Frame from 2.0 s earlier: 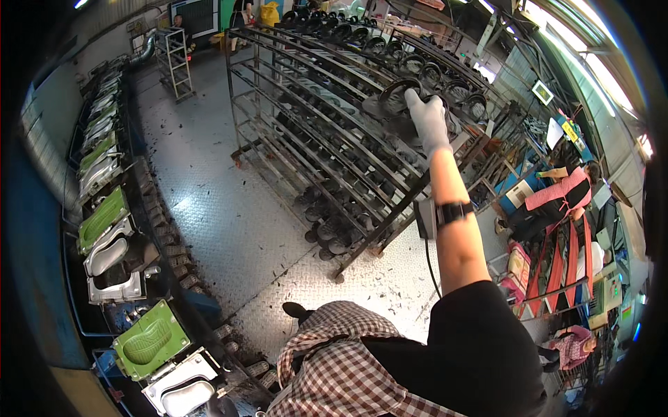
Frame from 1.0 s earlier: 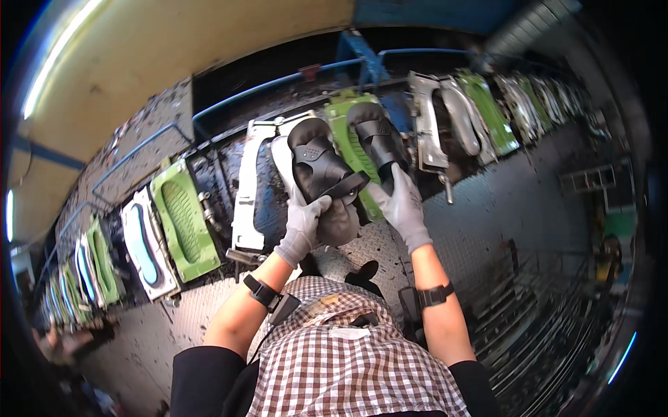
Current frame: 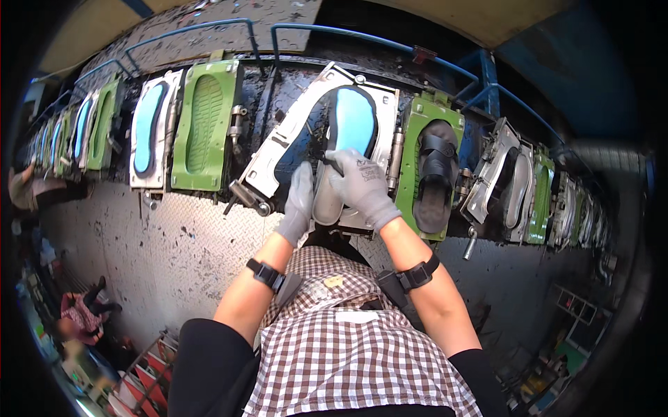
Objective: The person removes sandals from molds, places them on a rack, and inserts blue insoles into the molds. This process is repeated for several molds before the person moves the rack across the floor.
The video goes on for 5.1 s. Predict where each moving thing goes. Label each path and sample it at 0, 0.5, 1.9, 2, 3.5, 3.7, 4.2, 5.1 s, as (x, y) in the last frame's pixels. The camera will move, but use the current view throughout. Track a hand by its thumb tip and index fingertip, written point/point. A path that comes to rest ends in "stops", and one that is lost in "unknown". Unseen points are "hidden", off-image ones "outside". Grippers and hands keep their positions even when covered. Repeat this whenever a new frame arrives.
black sandal upper with blue insole: (353, 130) (340, 165) (353, 158) (352, 159) (362, 145) (356, 151) (356, 150) (350, 163)
hinged silver mold frame with clamp handle: (286, 136) (286, 136) (286, 136) (285, 136) (326, 151) (326, 151) (323, 156) (321, 151)
left hand: (311, 162)/(327, 167) (332, 138)/(323, 134) (269, 215)/(281, 194) (253, 216)/(265, 199) (338, 185)/(343, 177) (335, 202)/(341, 191) (355, 249)/(356, 252) (294, 133)/(300, 134)
right hand: (332, 168)/(329, 155) (353, 172)/(367, 158) (334, 130)/(330, 128) (334, 128)/(329, 124) (354, 190)/(354, 182) (352, 204)/(353, 196) (341, 203)/(340, 197) (331, 118)/(334, 104)

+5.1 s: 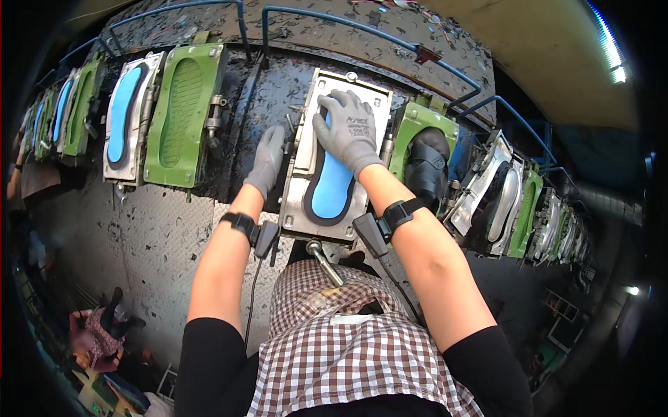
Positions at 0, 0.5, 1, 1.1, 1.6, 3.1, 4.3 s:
black sandal upper with blue insole: (336, 167) (338, 157) (354, 152) stops
black sandal upper with blue insole: (427, 169) (427, 169) (415, 173) (417, 178) (510, 207) (471, 218) (496, 206)
hinged silver mold frame with clamp handle: (307, 146) (313, 145) (324, 154) stops
left hand: (280, 128)/(286, 127) (315, 261)/(330, 247) (380, 242)/(376, 215) (407, 225)/(385, 188) (497, 215)/(481, 179) (481, 207)/(476, 202) (438, 256)/(444, 240)
right hand: (320, 118)/(324, 101) (338, 116)/(341, 97) (432, 201)/(441, 185) (441, 204)/(447, 190) (519, 234)/(520, 223) (485, 223)/(486, 209) (491, 189)/(486, 184)

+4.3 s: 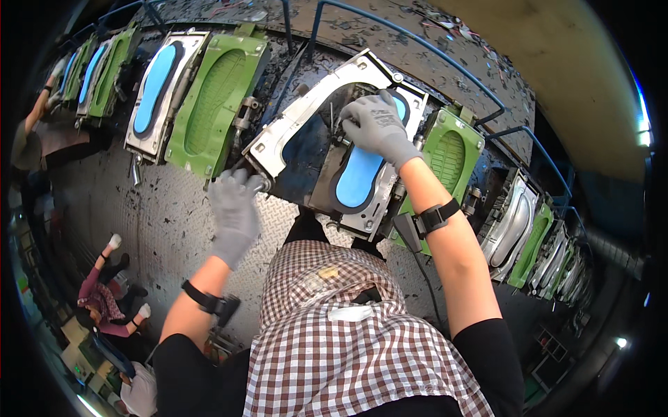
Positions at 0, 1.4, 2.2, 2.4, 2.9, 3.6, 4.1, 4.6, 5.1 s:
black sandal upper with blue insole: (367, 154) (370, 152) (382, 156) (378, 165) (373, 159) (421, 183) hidden hidden hidden
hinged silver mold frame with clamp handle: (303, 107) (333, 139) (338, 154) (333, 154) (333, 141) (410, 170) hidden hidden hidden
left hand: (255, 205)/(263, 185) (326, 199)/(338, 188) (346, 218)/(354, 221) (289, 214)/(285, 209) (308, 116)/(317, 114) (431, 257)/(440, 240) (439, 224)/(439, 215) (494, 278)/(495, 275) (510, 308)/(508, 306)
right hand: (348, 123)/(345, 119) (353, 205)/(348, 197) (346, 200)/(349, 191) (364, 139)/(370, 122) (351, 113)/(360, 102) (479, 270)/(481, 256) (412, 361)/(407, 357) (460, 338)/(454, 337) (461, 357)/(455, 354)

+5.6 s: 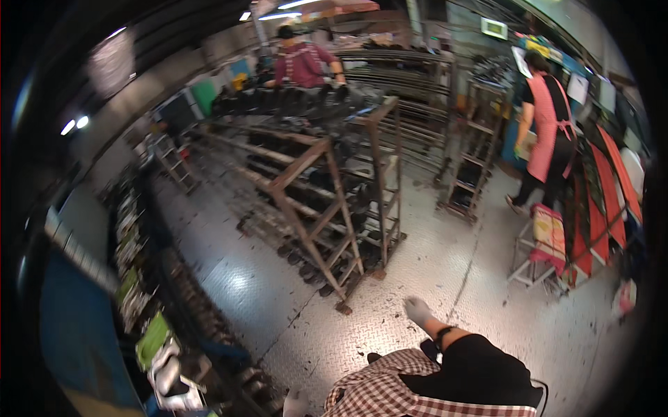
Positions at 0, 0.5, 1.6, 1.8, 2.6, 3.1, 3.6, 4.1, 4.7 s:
metal rack on wheels: (287, 208) (287, 208) (303, 193) (313, 191) (303, 185) (291, 172) (280, 176) (301, 177) (314, 194)
left hand: (306, 391)/(306, 386) (258, 312)/(260, 309) (224, 136)/(227, 133) (228, 133)/(231, 132) (216, 118)/(220, 115) (202, 139)/(204, 136) (211, 126)/(211, 124) (227, 123)/(232, 124) (229, 133)/(232, 129)
right hand: (407, 302)/(407, 302) (285, 148)/(283, 137) (303, 153)/(309, 142) (303, 154)/(310, 144) (278, 150)/(289, 138) (284, 80)/(294, 73) (297, 154)/(308, 138) (300, 162)/(313, 146) (295, 161)/(308, 144)

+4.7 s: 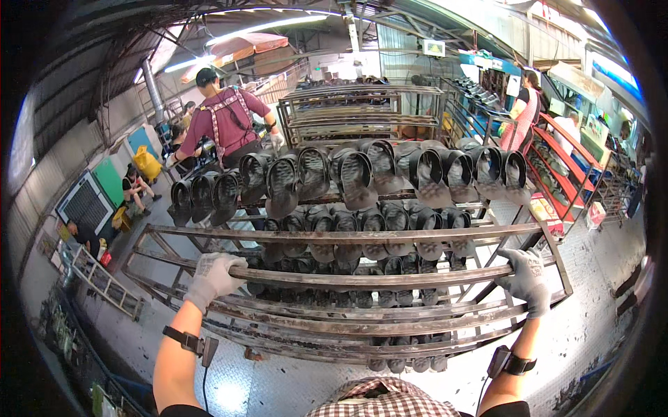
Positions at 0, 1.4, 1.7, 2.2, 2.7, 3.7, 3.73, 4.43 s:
metal rack on wheels: (360, 297) (312, 291) (315, 286) (340, 287) (344, 283) (355, 307) (353, 306) (365, 310)
left hand: (243, 278)/(244, 265) (246, 276)/(244, 262) (249, 277)/(245, 261) (244, 279)/(243, 258) (252, 276)/(251, 257) (225, 272)/(229, 258) (225, 274)/(228, 260) (305, 305)/(301, 280)
right hand: (500, 281)/(503, 252) (508, 271)/(503, 246) (506, 270)/(504, 247) (510, 259)/(507, 241) (489, 271)/(497, 261) (468, 292)/(470, 281) (470, 292)/(472, 281) (549, 270)/(548, 263)

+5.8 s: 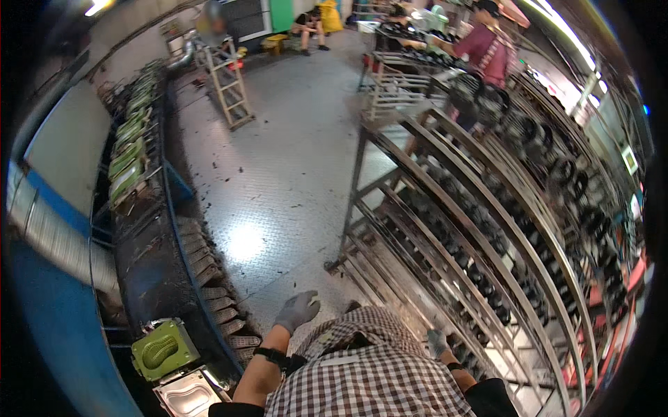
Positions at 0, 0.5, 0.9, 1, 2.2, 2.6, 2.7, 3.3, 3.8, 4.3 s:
bunch of black sandals: hidden hidden hidden hidden (457, 365) (419, 308) (414, 304) (421, 312) stops
bunch of black sandals: hidden hidden hidden hidden hidden (446, 370) (446, 370) (446, 370) (446, 354) (417, 326)
left hand: (324, 301)/(321, 291) (286, 257)/(283, 244) (463, 243)/(484, 230) (493, 252)/(509, 234) (539, 250)/(538, 229) (529, 193)/(524, 168) (521, 182)/(516, 158) (537, 250)/(539, 231) (544, 267)/(549, 249) (539, 265)/(545, 248)
right hand: (433, 328)/(428, 329) (423, 330)/(425, 331) (416, 327)/(415, 322) (421, 315)/(420, 313) (454, 373)/(456, 373) (413, 304)/(415, 303) (408, 294)/(413, 292) (428, 368)/(430, 370) (436, 341)/(438, 342) (404, 316)/(405, 315)

